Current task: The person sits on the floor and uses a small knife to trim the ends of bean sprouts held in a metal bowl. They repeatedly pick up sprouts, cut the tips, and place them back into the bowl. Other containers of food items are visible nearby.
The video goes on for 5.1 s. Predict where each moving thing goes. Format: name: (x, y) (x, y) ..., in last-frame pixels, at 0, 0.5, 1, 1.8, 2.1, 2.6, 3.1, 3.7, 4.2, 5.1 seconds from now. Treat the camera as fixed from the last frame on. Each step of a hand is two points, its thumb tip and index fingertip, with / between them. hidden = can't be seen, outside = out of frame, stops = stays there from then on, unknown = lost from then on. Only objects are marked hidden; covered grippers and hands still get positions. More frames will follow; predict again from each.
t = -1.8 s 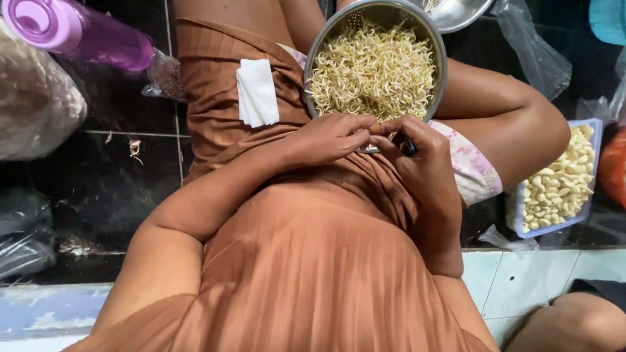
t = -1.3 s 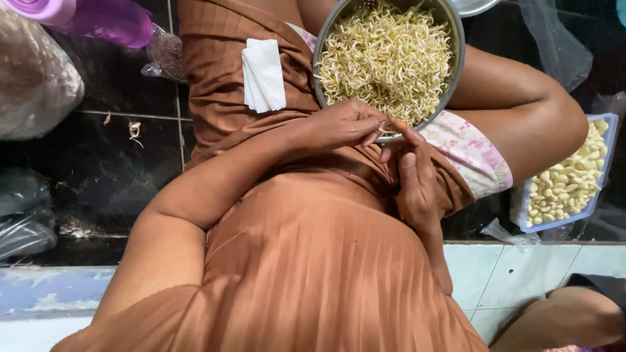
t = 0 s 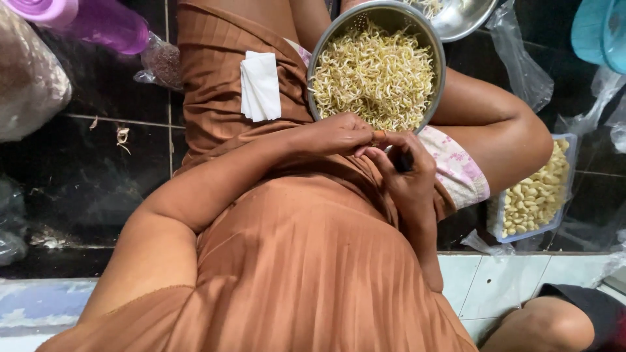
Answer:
blue and black utility knife: (401, 157) (527, 39) (408, 56) (392, 46) (432, 88) (416, 151) (403, 160) (398, 157) (408, 132) (487, 36)
small pinch of bean sprouts: hidden hidden hidden hidden (404, 74) (379, 135) (379, 135) (377, 143) (373, 139) hidden
left hand: (373, 136)/(361, 157) (367, 150)/(357, 177) (362, 151)/(354, 177) (356, 152)/(354, 169) (356, 147)/(362, 161) (378, 126)/(383, 137) (376, 135)/(380, 146) (379, 131)/(383, 144) (375, 134)/(387, 143) (358, 146)/(354, 161)
right hand: (363, 151)/(376, 132) (496, 13)/outside (394, 66)/(391, 54) (385, 47)/(379, 36) (399, 77)/(399, 73) (381, 132)/(386, 122) (432, 171)/(407, 120) (384, 147)/(389, 126) (425, 118)/(412, 102) (466, 17)/outside

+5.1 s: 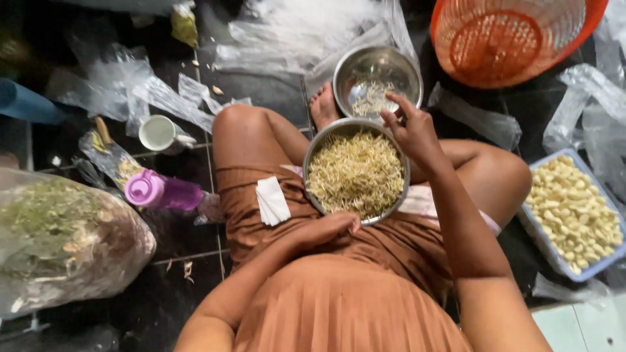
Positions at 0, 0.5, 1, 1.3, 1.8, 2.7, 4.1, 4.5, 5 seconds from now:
blue and black utility knife: (402, 118) (500, 146) (540, 176) (472, 186) (504, 184) (377, 142) (371, 143) (371, 150) (384, 195)
right hand: (382, 114)/(384, 96) (488, 136)/(509, 113) (525, 159)/(507, 161) (455, 176)/(444, 168) (483, 174)/(478, 166) (372, 148)/(374, 141) (363, 151)/(359, 145) (366, 157)/(368, 150) (367, 208)/(361, 198)

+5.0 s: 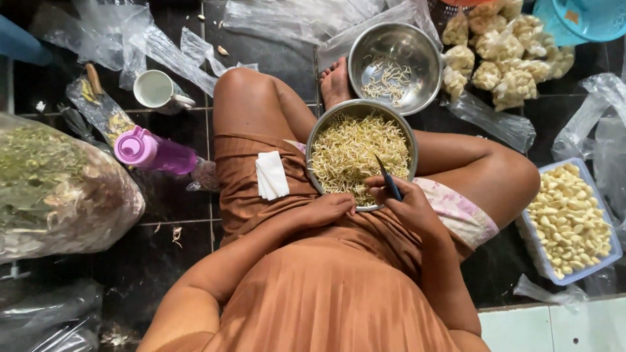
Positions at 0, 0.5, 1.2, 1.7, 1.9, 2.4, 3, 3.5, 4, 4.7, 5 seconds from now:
blue and black utility knife: (390, 184) (365, 196) (400, 179) (383, 182) (387, 185) (397, 192) (374, 206) (376, 201) (384, 200) (396, 179) (391, 139)
small pinch of bean sprouts: hidden (350, 198) (370, 174) (359, 186) (361, 184) (356, 186) (357, 191) (358, 193) (355, 188) hidden hidden
left hand: (353, 202)/(356, 212) (354, 201)/(359, 210) (352, 189)/(364, 186) (358, 182)/(366, 184) (357, 184)/(363, 187) (360, 188)/(359, 190) (357, 190)/(355, 191) (358, 192)/(355, 191) (357, 189)/(355, 190) (354, 195)/(354, 199) (349, 198)/(354, 205)
right hand: (370, 195)/(366, 184) (359, 209)/(354, 199) (380, 181)/(378, 173) (366, 182)/(363, 180) (366, 186)/(367, 179) (386, 190)/(387, 169) (363, 201)/(373, 175) (365, 197)/(371, 176) (390, 177)/(399, 153) (365, 186)/(367, 176) (372, 136)/(371, 126)

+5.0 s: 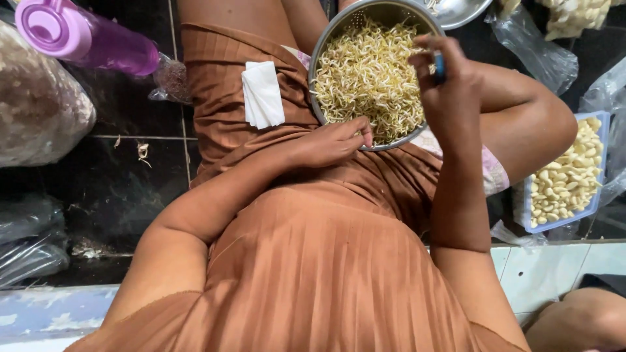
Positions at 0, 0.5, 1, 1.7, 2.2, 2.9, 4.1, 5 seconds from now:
blue and black utility knife: (439, 66) (396, 90) (415, 85) (468, 110) (462, 109) (454, 119) (371, 131) (382, 108)
left hand: (364, 138)/(367, 146) (363, 142)/(366, 145) (359, 136)/(363, 138) (364, 129)/(364, 129) (360, 123)/(363, 125) (358, 122)/(362, 125) (352, 120)/(357, 123) (371, 128)/(373, 126)
right hand: (413, 58)/(417, 42) (392, 98)/(389, 80) (400, 95)/(404, 78) (434, 97)/(439, 81) (433, 98)/(433, 79) (421, 112)/(423, 100) (364, 132)/(369, 115) (382, 117)/(398, 93)

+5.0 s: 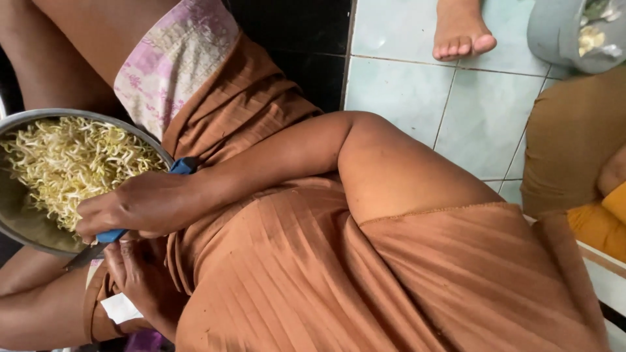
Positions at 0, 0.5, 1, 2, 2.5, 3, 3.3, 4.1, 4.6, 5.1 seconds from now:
blue and black utility knife: (115, 233) (119, 247) (123, 265) (123, 252) (86, 111) outside (133, 260) outside (58, 157) (52, 211)
small pinch of bean sprouts: hidden hidden (117, 260) (117, 269) (130, 274) (143, 255) (141, 268) hidden hidden hidden
left hand: (147, 229)/(150, 213) (138, 242)/(149, 227) (114, 269)/(124, 257) (113, 282)/(126, 269) (124, 277)/(140, 261) (137, 257)/(145, 243) (139, 261)/(143, 245) (139, 251)/(148, 244) (159, 232)/(167, 224) (165, 227)/(171, 219)
right hand: (133, 214)/(86, 234) (130, 235)/(101, 230) (119, 271)/(82, 266) (90, 258)/(47, 248) (0, 97)/(34, 87) outside (132, 276)/(113, 280) outside (75, 186)/(41, 163) (81, 233)/(44, 229)

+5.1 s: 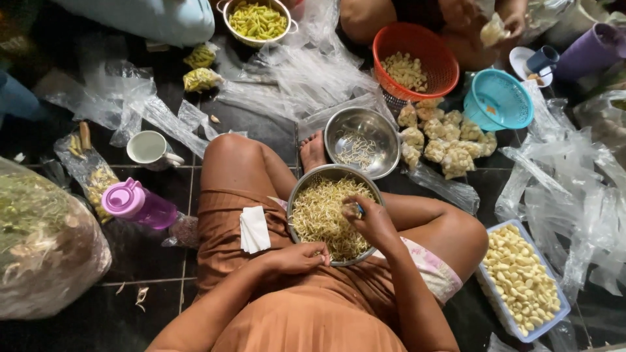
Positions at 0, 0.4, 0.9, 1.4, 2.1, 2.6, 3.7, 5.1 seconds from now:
blue and black utility knife: (359, 209) (377, 209) (355, 202) (383, 211) (366, 217) (378, 220) (347, 249) (347, 249)
small pinch of bean sprouts: hidden hidden hidden (359, 204) (353, 213) (357, 210) (327, 248) (339, 237)
left hand: (326, 258)/(328, 261) (322, 264)/(326, 270) (322, 266)/(327, 272) (324, 265)/(327, 271) (327, 268)/(330, 272) (325, 263)/(327, 267) (323, 248)/(335, 237) (333, 236)/(342, 227)
right hand: (341, 217)/(342, 200) (363, 209)/(363, 201) (350, 205)/(347, 199) (357, 213)/(358, 203) (351, 216)/(352, 212) (354, 217)/(354, 207) (331, 247)/(327, 243) (343, 248)/(341, 222)

